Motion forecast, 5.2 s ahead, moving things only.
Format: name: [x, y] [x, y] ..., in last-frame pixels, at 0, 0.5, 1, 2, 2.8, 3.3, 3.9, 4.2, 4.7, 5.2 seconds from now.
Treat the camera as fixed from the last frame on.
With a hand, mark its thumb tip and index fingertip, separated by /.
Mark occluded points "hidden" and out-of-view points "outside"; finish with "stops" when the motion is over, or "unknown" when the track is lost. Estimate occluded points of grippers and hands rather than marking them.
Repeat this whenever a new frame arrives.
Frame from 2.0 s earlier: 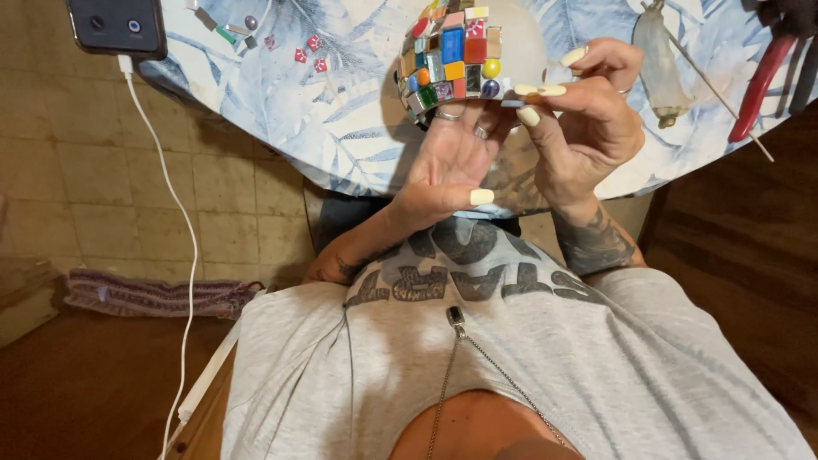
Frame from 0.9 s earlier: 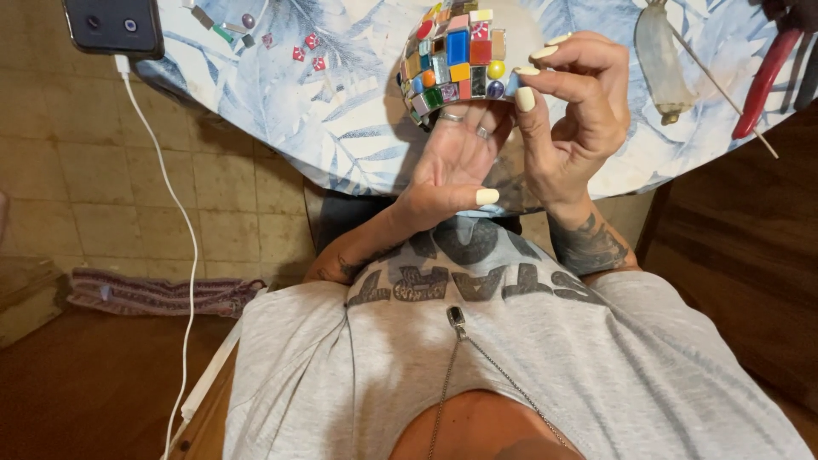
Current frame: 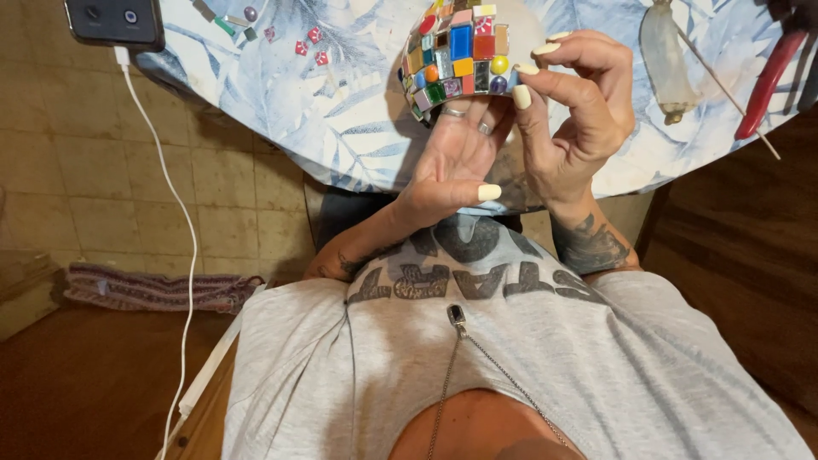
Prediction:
left hand: [493, 188]/[490, 65] [490, 188]/[490, 66] [490, 187]/[491, 68] [494, 190]/[490, 71] [489, 191]/[487, 74] [487, 192]/[485, 74] [489, 195]/[488, 84] [488, 194]/[487, 82] stops
right hand: [526, 81]/[528, 73] [521, 84]/[522, 76] [520, 83]/[522, 75] [513, 93]/[529, 71] [512, 93]/[526, 76] [531, 117]/[522, 94] [531, 117]/[524, 95] [532, 113]/[535, 87] [512, 94]/[528, 75] [513, 98]/[528, 82]

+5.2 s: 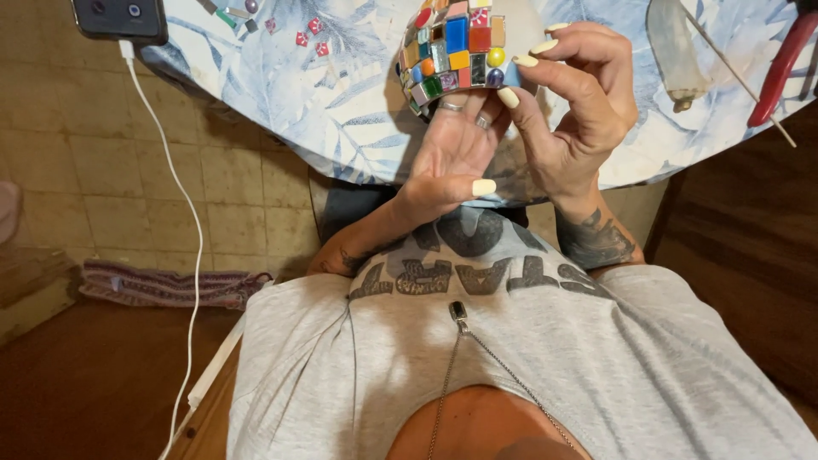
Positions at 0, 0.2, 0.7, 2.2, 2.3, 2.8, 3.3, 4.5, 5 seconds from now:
round mosaic-covered glass bowl: [472, 41] [471, 42] [471, 42] [475, 51] [476, 48] outside outside outside outside
small light blue mosaic tile: [513, 74] [511, 75] [510, 75] [515, 90] [514, 85] [522, 36] [483, 29] outside outside
left hand: [484, 185]/[487, 63] [483, 186]/[488, 65] [484, 185]/[489, 66] [473, 199]/[486, 121] [468, 196]/[475, 125] [466, 135]/[490, 34] [438, 115]/outside [432, 64]/outside [425, 66]/outside
right hand: [512, 83]/[527, 65] [510, 82]/[525, 66] [508, 80]/[521, 66] [503, 124]/[556, 77] [514, 130]/[583, 70] [628, 77]/[662, 12] outside outside outside

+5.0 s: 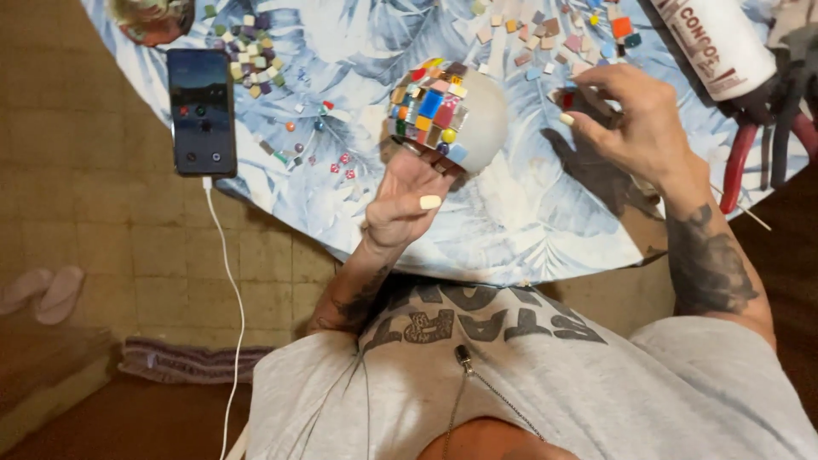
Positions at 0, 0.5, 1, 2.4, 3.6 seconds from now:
round mosaic-covered glass bowl: [449, 115] [437, 115] [434, 117] [435, 119] [453, 133]
small light blue mosaic tile: [458, 153] [447, 152] [444, 154] [452, 154] [449, 182]
left hand: [430, 199]/[447, 121] [422, 200]/[429, 122] [416, 205]/[423, 128] [424, 202]/[439, 130] [419, 214]/[426, 129]
right hand: [565, 114]/[577, 82] [598, 55]/[586, 49] [619, 13]/[628, 7] [478, 132]/[478, 124] [493, 189]/[453, 70]

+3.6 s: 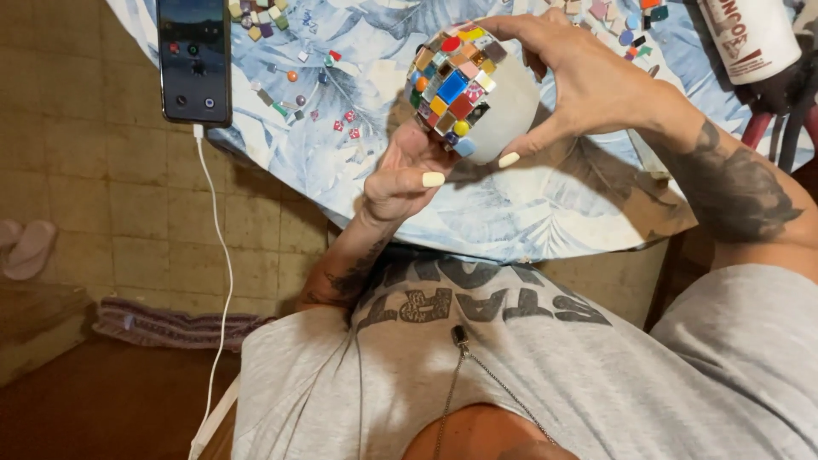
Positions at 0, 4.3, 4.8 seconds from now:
round mosaic-covered glass bowl: [474, 92] [365, 1] [365, 1]
left hand: [431, 179]/[445, 86] [466, 191]/[478, 160] [473, 200]/[494, 165]

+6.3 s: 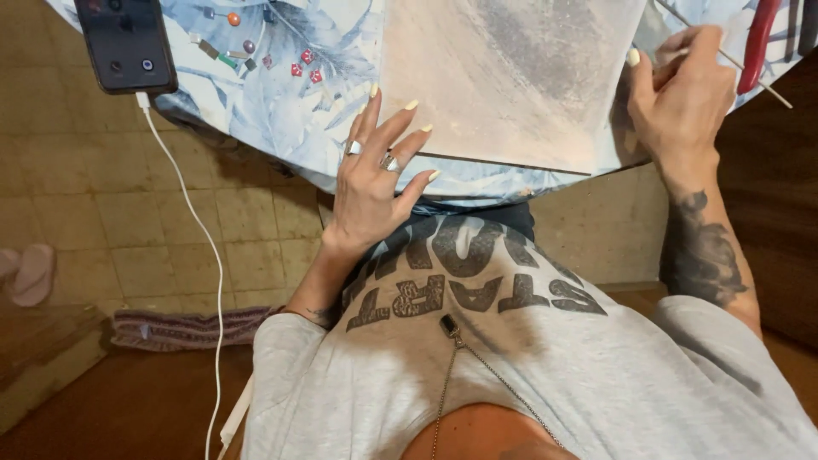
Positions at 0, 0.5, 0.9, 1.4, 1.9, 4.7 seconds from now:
small teal green mosaic tile: hidden hidden hidden [529, 73] [510, 99] hidden
left hand: [437, 166]/[424, 130] [429, 161]/[417, 164] [428, 172]/[425, 170] [507, 123]/[496, 72] [508, 101]/[505, 84] [499, 205]/[487, 128]
right hand: [645, 51]/[668, 49] [659, 23]/[685, 26] [648, 5]/[652, 10] [576, 40]/[543, 7] [555, 64]/[513, 25] unknown

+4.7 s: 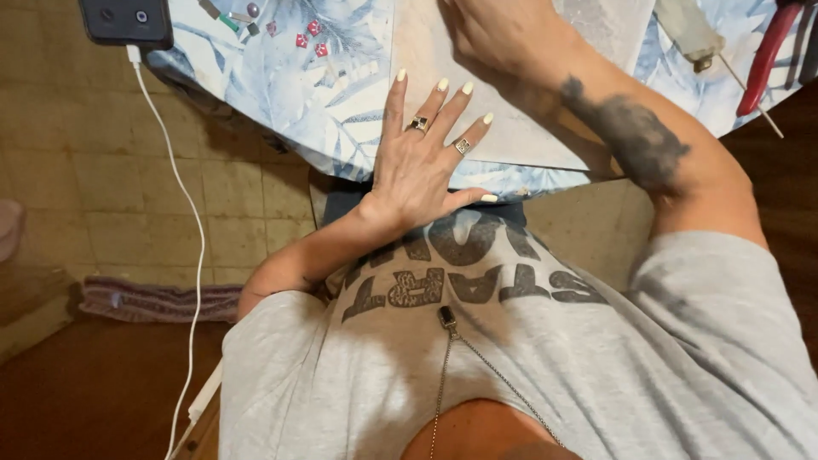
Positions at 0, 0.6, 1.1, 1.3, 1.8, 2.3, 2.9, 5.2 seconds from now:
left hand: [493, 197]/[489, 117] [517, 131]/[512, 79] [518, 110]/[500, 113] [512, 111]/[496, 108] [489, 149]/[494, 118] [486, 151]/[495, 112] [518, 118]/[521, 65] [491, 158]/[499, 112]

